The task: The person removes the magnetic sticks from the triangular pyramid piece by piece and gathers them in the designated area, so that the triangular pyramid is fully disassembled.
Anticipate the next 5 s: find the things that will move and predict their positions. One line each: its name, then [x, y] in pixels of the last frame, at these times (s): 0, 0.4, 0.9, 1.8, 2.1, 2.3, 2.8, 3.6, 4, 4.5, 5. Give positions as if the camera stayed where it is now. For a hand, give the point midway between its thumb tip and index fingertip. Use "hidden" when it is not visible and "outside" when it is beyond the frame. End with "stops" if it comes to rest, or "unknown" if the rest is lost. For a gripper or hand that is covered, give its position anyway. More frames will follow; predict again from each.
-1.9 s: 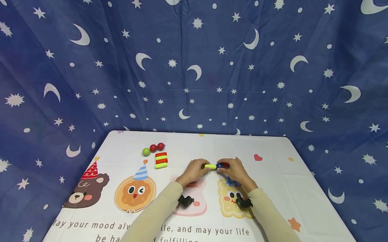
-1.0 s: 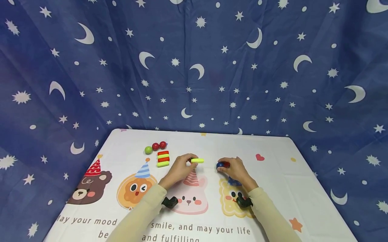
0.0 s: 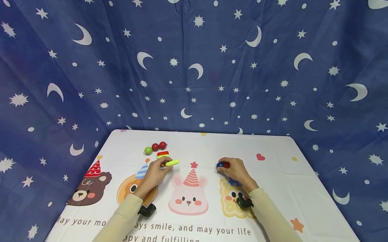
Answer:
yellow-green magnetic stick: [172, 163] [166, 165] [163, 168] stops
blue magnetic ball: [219, 165] [220, 165] [220, 165] [220, 166] [215, 166] [212, 166] [208, 167] stops
red magnetic stick: [226, 165] [226, 165] [227, 165] [229, 165] [226, 166] [222, 166] [218, 168] stops
left hand: [172, 163] [166, 166] [163, 168] [157, 160] [165, 157] [171, 156] [189, 160] [207, 166] stops

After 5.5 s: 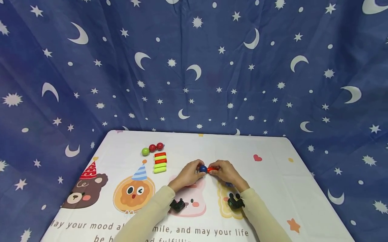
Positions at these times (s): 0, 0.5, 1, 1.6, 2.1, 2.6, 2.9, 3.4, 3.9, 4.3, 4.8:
blue magnetic ball: [203, 169] [201, 168] [187, 166] [169, 167] [151, 164] [140, 160] stops
left hand: [204, 170] [203, 169] [188, 165] [170, 166] [151, 164] [139, 159] [137, 157] [138, 156] [138, 155] [135, 152] [153, 150]

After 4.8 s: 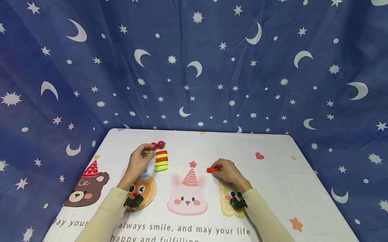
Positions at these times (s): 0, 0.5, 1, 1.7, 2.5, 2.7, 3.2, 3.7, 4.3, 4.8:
red magnetic stick: [213, 169] [213, 170] [213, 170] [212, 170] [212, 170] [211, 170] [207, 169] [199, 168] [183, 166] [172, 167]
left hand: [154, 149] [175, 156] [190, 163] [203, 166] [208, 171] [209, 171] [205, 170] [197, 169] [181, 167] [169, 168]
right hand: [211, 171] [211, 171] [212, 171] [213, 170] [213, 171] [212, 171] [212, 169] [212, 168] [211, 164] [211, 163]

